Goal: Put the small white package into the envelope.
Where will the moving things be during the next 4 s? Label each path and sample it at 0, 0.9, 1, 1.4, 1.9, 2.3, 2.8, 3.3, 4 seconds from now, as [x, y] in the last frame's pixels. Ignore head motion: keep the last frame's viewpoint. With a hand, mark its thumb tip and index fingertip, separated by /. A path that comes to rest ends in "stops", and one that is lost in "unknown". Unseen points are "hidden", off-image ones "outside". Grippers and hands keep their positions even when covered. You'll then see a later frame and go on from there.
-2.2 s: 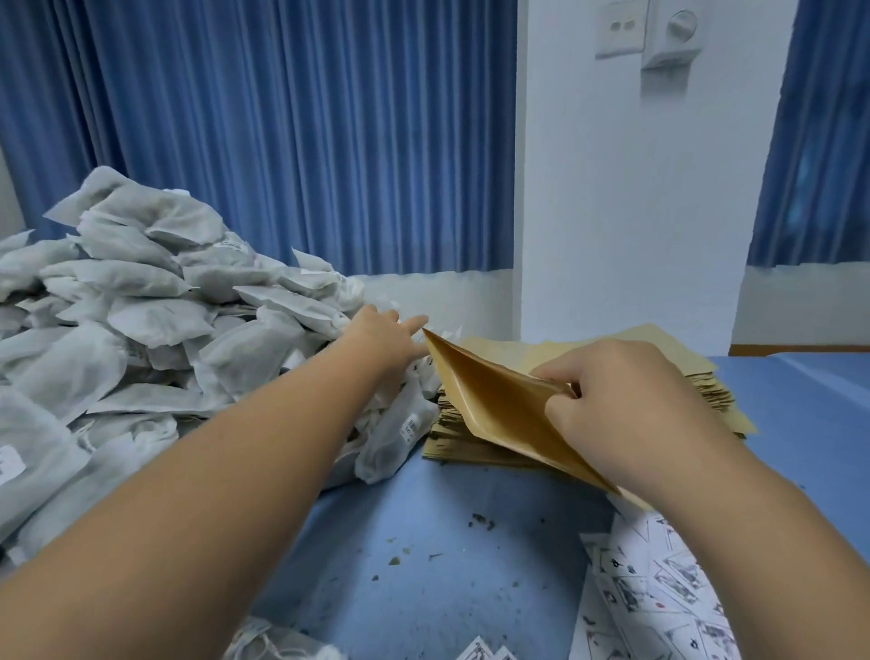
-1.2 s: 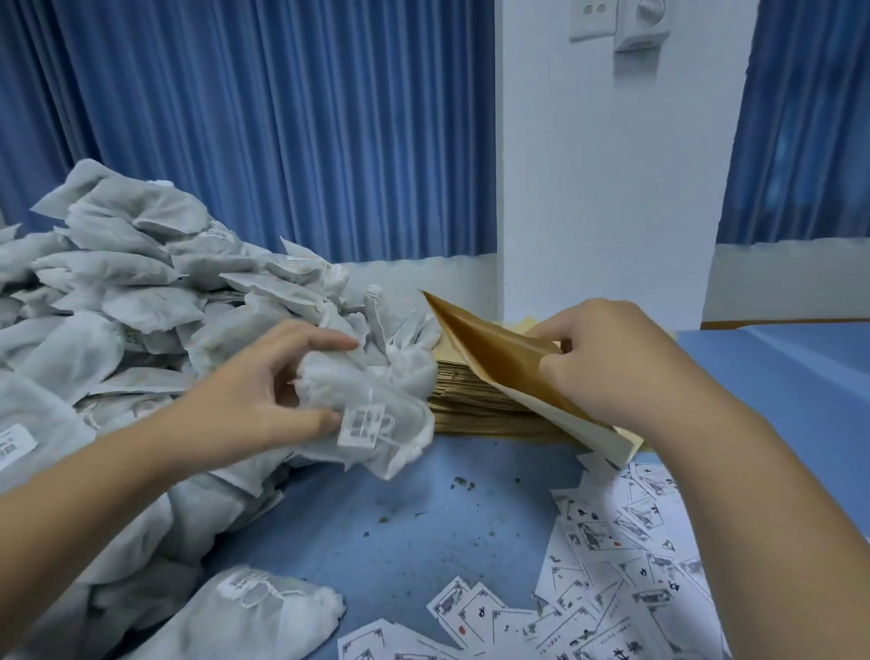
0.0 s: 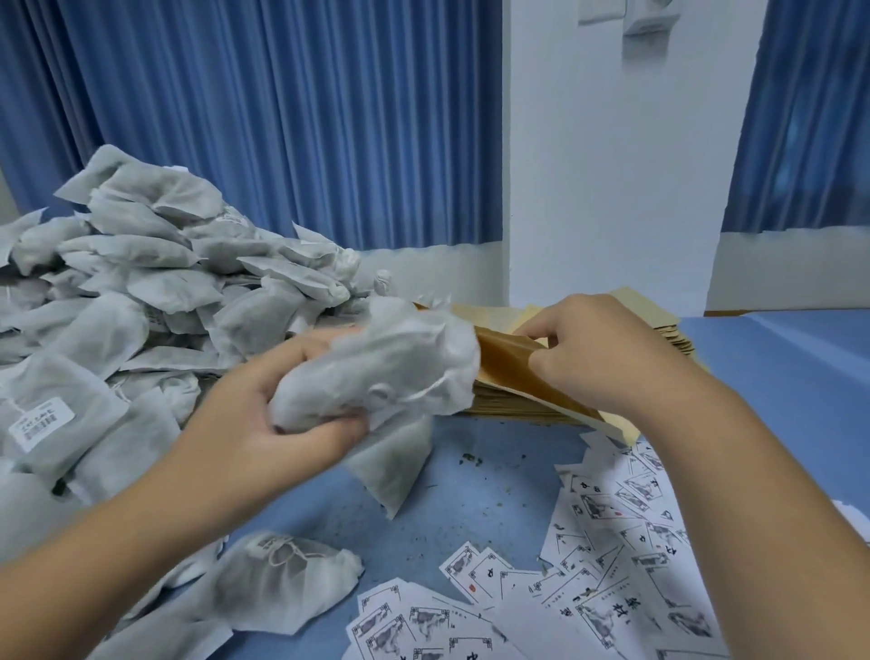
kraft paper envelope: [517, 367] [554, 399] [550, 390] [544, 381] [519, 364] [496, 389] [497, 405] [497, 411] [544, 393]
bunch of small white sachets: [381, 367] [527, 374] [528, 371] [522, 375] [513, 376] [506, 397] [504, 410] [502, 416] hidden
small white sachet: [391, 463] [391, 463] [391, 463] [391, 463] [391, 463] [419, 443] [341, 540] [347, 510] [494, 388]
small white sachet with string: [279, 582] [279, 582] [279, 582] [279, 582] [279, 582] [279, 582] [279, 582] [326, 555] [496, 429]
left hand: [375, 440]/[370, 383] [530, 390]/[521, 366] [523, 382]/[526, 336] [530, 382]/[523, 397] [453, 360]/[461, 373] [396, 461]/[388, 455] [296, 539]/[366, 488] [293, 564]/[343, 489] [468, 428]/[486, 391]
right hand: [546, 358]/[503, 365] [548, 352]/[516, 357] [550, 342]/[517, 349] [552, 331]/[524, 337] [566, 329]/[535, 329] [548, 350]/[508, 351] [540, 363]/[503, 372] [531, 368]/[491, 370] [528, 342]/[484, 346]

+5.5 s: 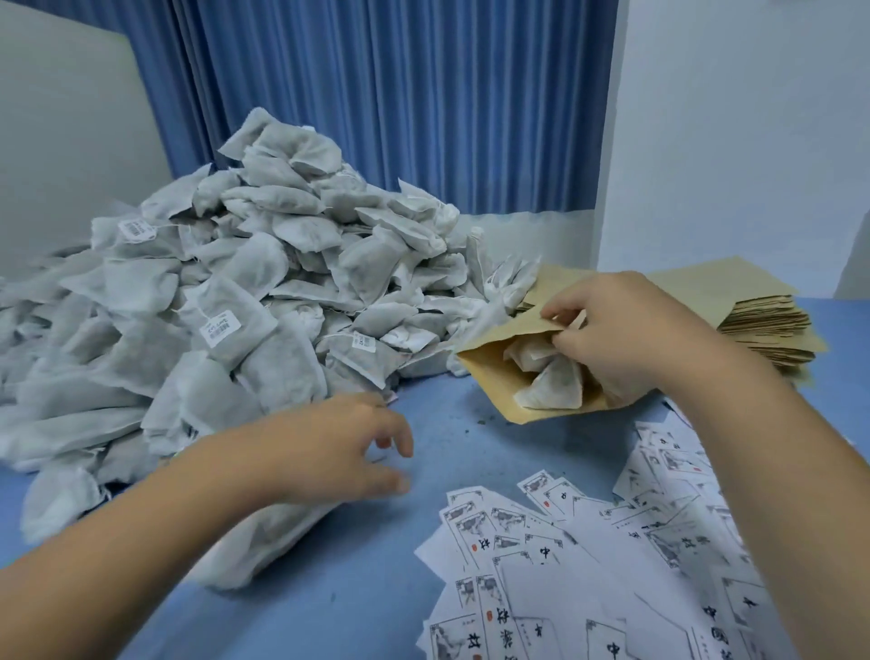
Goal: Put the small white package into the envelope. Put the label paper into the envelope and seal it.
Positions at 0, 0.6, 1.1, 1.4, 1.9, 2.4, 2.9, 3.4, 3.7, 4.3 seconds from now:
kraft paper envelope: [544, 361] [538, 357] [591, 354] [609, 345] [588, 294] [636, 329] [676, 286] [688, 297] [690, 332] [678, 331]
small white sachet with string: [553, 386] [549, 386] [582, 368] hidden hidden hidden hidden hidden hidden hidden
small white sachet: [258, 542] [285, 499] [530, 348] [559, 338] [602, 323] [639, 311] [657, 317] [673, 323] [683, 326] [674, 328]
left hand: [415, 479]/[424, 450] [316, 491]/[343, 459] [513, 378]/[527, 329] [577, 355]/[581, 353] [631, 342]/[641, 334] [587, 291]/[618, 298] [611, 283]/[653, 278] [619, 305]/[658, 280] [634, 314]/[657, 292] [625, 318]/[639, 292]
right hand: [561, 336]/[537, 327] [559, 333]/[535, 325] [578, 308]/[549, 306] [594, 283]/[562, 281] [631, 259]/[584, 249] [660, 264]/[633, 252] [626, 350]/[634, 363] [673, 350]/[642, 357] [593, 513]/[601, 494] [625, 488]/[639, 489]

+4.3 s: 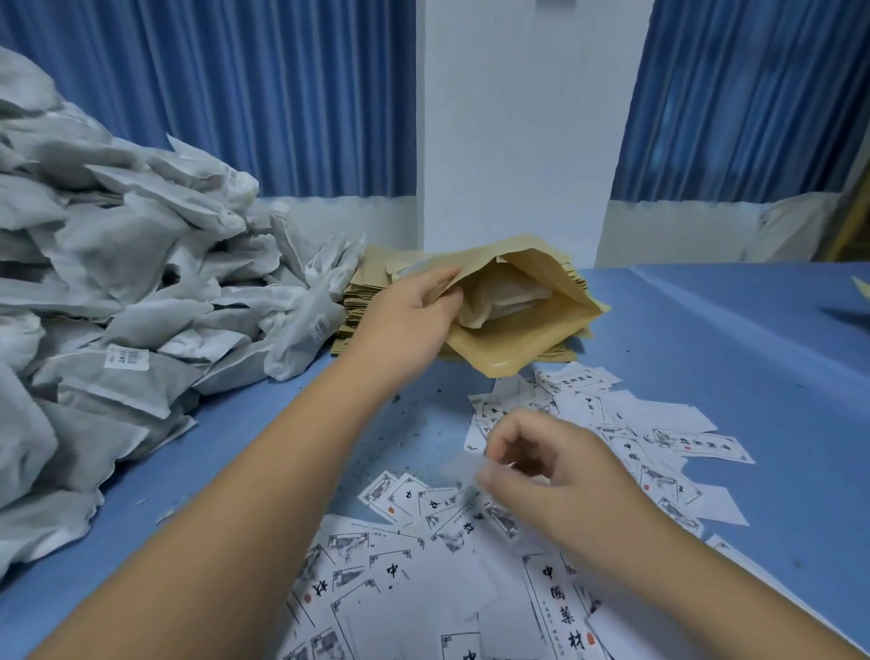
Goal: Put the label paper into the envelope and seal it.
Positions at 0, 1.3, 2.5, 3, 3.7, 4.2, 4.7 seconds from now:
kraft paper envelope: [503, 299] [496, 263] [350, 522] [387, 502] [387, 488] [383, 481] [380, 484]
small white sachet: [500, 295] hidden [362, 534] hidden hidden hidden hidden
left hand: [455, 290]/[466, 263] [468, 266]/[480, 247] [230, 546]/[280, 453] [315, 580]/[353, 539] [363, 614]/[398, 566] [304, 637]/[350, 594] [230, 596]/[235, 583]
right hand: [472, 470]/[485, 468] [484, 321]/[478, 324] [464, 554]/[452, 553] [458, 640]/[447, 615] [518, 648]/[428, 625] [471, 602]/[456, 609] [532, 578]/[504, 566]

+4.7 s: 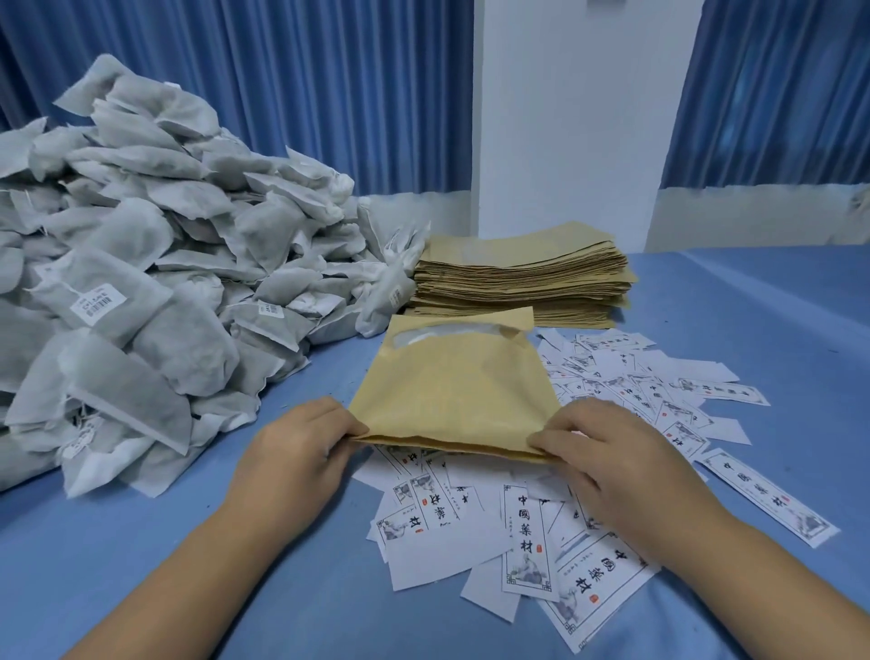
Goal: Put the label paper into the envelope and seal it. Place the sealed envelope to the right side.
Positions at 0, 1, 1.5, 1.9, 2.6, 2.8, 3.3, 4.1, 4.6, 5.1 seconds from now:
kraft paper envelope: [455, 385] [462, 383] [475, 370] [480, 362] [474, 401] [474, 389] [636, 307] outside outside hidden
left hand: [362, 444]/[362, 441] [364, 471]/[372, 458] [430, 454]/[431, 441] [456, 449]/[459, 439] [383, 429]/[360, 392] [373, 407]/[341, 364] [511, 346]/[515, 305] outside [738, 297]/[749, 289] [447, 328]/[462, 323]
right hand: [562, 456]/[542, 442] [562, 448]/[531, 436] [537, 443]/[527, 447] [545, 449]/[532, 449] [547, 426]/[554, 401] [545, 429]/[551, 379] [687, 389]/[678, 349] outside [841, 347]/[842, 345] [577, 303]/[573, 292]

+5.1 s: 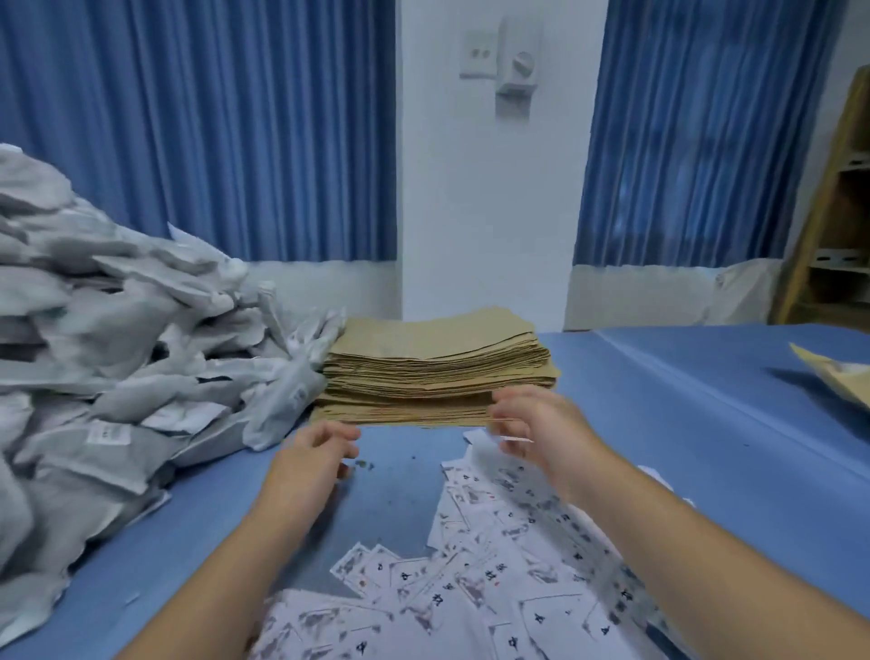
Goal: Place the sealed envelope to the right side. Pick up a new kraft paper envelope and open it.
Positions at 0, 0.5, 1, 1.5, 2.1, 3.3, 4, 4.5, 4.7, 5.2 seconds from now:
kraft paper envelope: [428, 335] [428, 335] [456, 344] [453, 398] [387, 373] [390, 370] [373, 375] [375, 370] [392, 372] [391, 373]
left hand: [345, 446]/[362, 440] [322, 449]/[338, 447] [321, 451]/[340, 445] [474, 480]/[459, 445] [318, 392]/[347, 387] [351, 416]/[354, 399] [350, 411]/[359, 390] [361, 434]/[364, 400] [339, 424]/[351, 401] [321, 423]/[324, 414]
right hand: [491, 413]/[487, 399] [436, 401]/[448, 332] [489, 362]/[475, 364] [380, 340]/[380, 354] [316, 461]/[327, 418] [360, 437]/[354, 417] [347, 398]/[353, 405] [363, 391]/[372, 397] [328, 414]/[337, 415] [334, 427]/[329, 434]

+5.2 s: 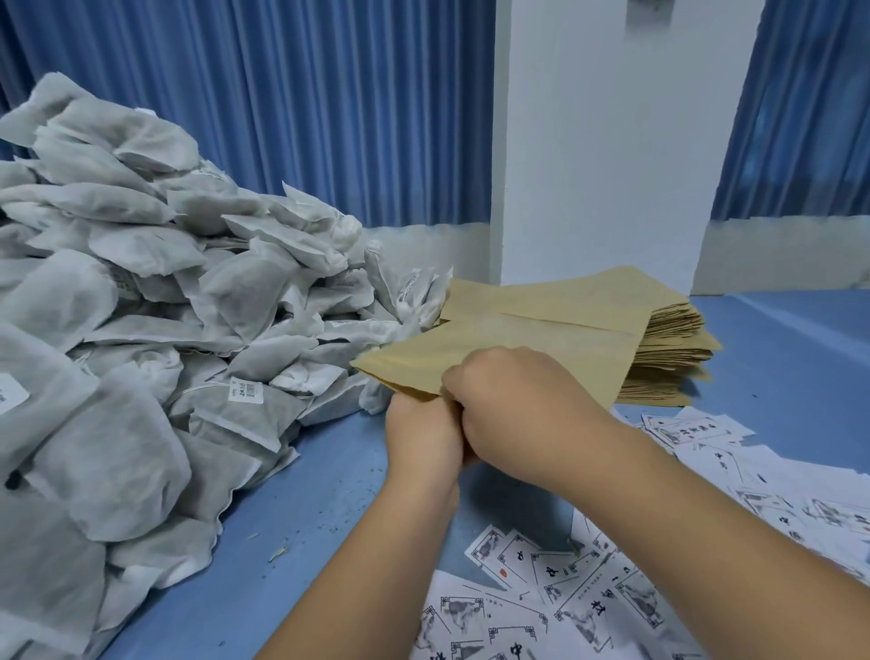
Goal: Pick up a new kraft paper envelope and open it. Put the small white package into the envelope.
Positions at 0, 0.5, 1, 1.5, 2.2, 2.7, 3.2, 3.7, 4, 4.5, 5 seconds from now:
kraft paper envelope: [523, 340] [496, 347] [511, 329] [545, 321] [554, 327] [558, 327] [550, 333] [543, 330] [555, 309] [555, 296] [551, 314]
small white sachet: [375, 393] [375, 393] [375, 393] [375, 393] [432, 345] [541, 447] [561, 414] [613, 387] [799, 343] outside [811, 347]
left hand: [458, 394]/[468, 386] [476, 418]/[474, 404] [506, 383]/[486, 385] [424, 404]/[419, 390] [420, 361]/[389, 337] [465, 456]/[490, 423] [460, 438]/[485, 393] [458, 402]/[485, 374] [523, 385]/[537, 349] [557, 337]/[591, 339] [567, 426]/[572, 369]
right hand: [479, 401]/[479, 409] [505, 333]/[489, 332] [546, 316]/[517, 321] [572, 304]/[526, 298] [576, 316]/[534, 306] [580, 314]/[542, 312] [570, 324]/[536, 319] [550, 336]/[517, 331] [549, 338]/[521, 335] [557, 324]/[536, 325] [583, 308]/[551, 312]

